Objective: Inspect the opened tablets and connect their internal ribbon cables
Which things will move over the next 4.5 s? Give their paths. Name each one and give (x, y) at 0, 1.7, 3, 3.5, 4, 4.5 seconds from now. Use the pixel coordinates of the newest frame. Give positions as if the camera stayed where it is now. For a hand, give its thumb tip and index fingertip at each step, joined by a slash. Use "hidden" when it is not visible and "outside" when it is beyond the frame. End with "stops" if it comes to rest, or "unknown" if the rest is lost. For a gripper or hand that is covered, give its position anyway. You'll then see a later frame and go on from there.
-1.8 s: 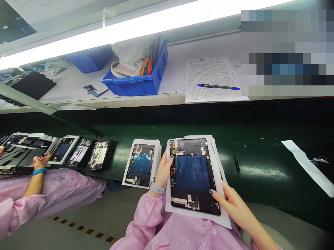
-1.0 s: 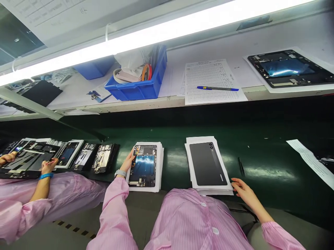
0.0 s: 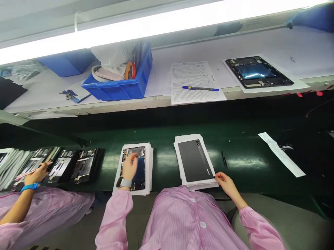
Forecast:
opened black tablet with blue film: (195, 160) (196, 168) (210, 182) (212, 182) (200, 174) (203, 179)
white protective sheet: (195, 161) (198, 176) (208, 169) (212, 175) (199, 165) (203, 171)
left hand: (136, 159)/(138, 155) (172, 166)/(183, 166) (183, 203)/(188, 202) (187, 186)/(188, 182) (191, 185)/(189, 176) (196, 192)/(197, 188)

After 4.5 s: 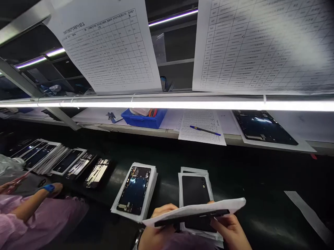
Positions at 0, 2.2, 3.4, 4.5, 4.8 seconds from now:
opened black tablet with blue film: (192, 219) (167, 213) (179, 195) (171, 202) (174, 202)
white protective sheet: (193, 210) (176, 204) (171, 210) (172, 207) (175, 207)
left hand: (177, 224)/(182, 224) (161, 181)/(167, 178) (158, 185)/(168, 185) (150, 186)/(160, 186) (150, 185)/(162, 182)
right hand: (208, 216)/(208, 210) outside/(183, 229) (199, 220)/(187, 207) (193, 204)/(199, 216) (194, 209)/(198, 216)

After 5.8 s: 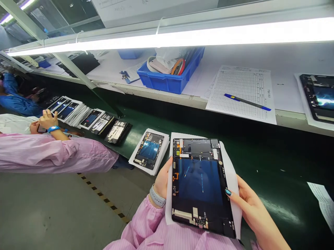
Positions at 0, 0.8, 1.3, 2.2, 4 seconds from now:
opened black tablet with blue film: (200, 184) (203, 187) (203, 187) (197, 178) (148, 152)
white protective sheet: (202, 183) (206, 185) (206, 185) (200, 181) (148, 153)
left hand: (175, 157)/(190, 161) (177, 160)/(191, 166) (176, 160)/(190, 167) (172, 155)/(185, 160) (143, 141)/(143, 141)
right hand: (228, 187)/(222, 171) (233, 196)/(232, 171) (233, 199)/(227, 183) (225, 202)/(216, 189) (231, 193)/(227, 190)

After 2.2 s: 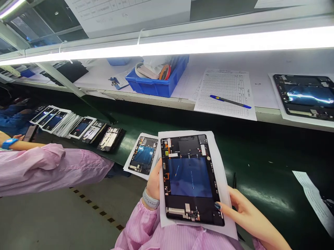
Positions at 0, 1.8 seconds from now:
opened black tablet with blue film: (190, 178) (143, 156)
white protective sheet: (193, 181) (143, 158)
left hand: (165, 158)/(177, 161) (136, 145)/(137, 146)
right hand: (217, 198)/(210, 186) (225, 188)/(222, 186)

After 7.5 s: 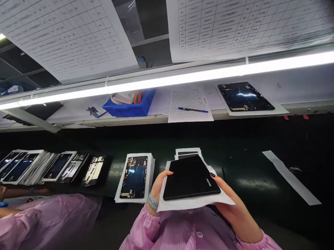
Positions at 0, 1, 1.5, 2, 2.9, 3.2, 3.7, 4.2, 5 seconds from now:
opened black tablet with orange ribbon cables: (190, 178) (184, 191) (199, 188) (190, 190) (171, 192) (173, 193) (177, 199) (173, 178) (203, 164)
white protective sheet: (192, 187) (175, 190) (199, 179) (191, 179) (179, 187) (180, 188) (184, 194) (175, 180) (185, 187)
left hand: (173, 173)/(181, 174) (174, 181)/(178, 171) (177, 194)/(180, 187) (173, 195)/(174, 183) unknown
right hand: (212, 176)/(205, 177) (189, 192)/(185, 186) (206, 192)/(204, 188) (208, 200)/(205, 200) (217, 192)/(209, 181) (216, 181)/(213, 180) (232, 190)/(220, 190) (236, 187)/(230, 195) (215, 184)/(215, 171)

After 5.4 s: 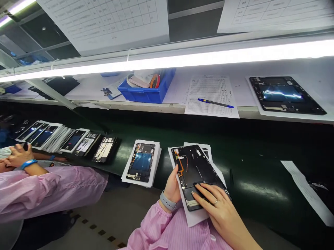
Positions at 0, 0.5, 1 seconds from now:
right hand: (210, 203)/(193, 195) (223, 190)/(223, 195) (224, 193)/(224, 199)

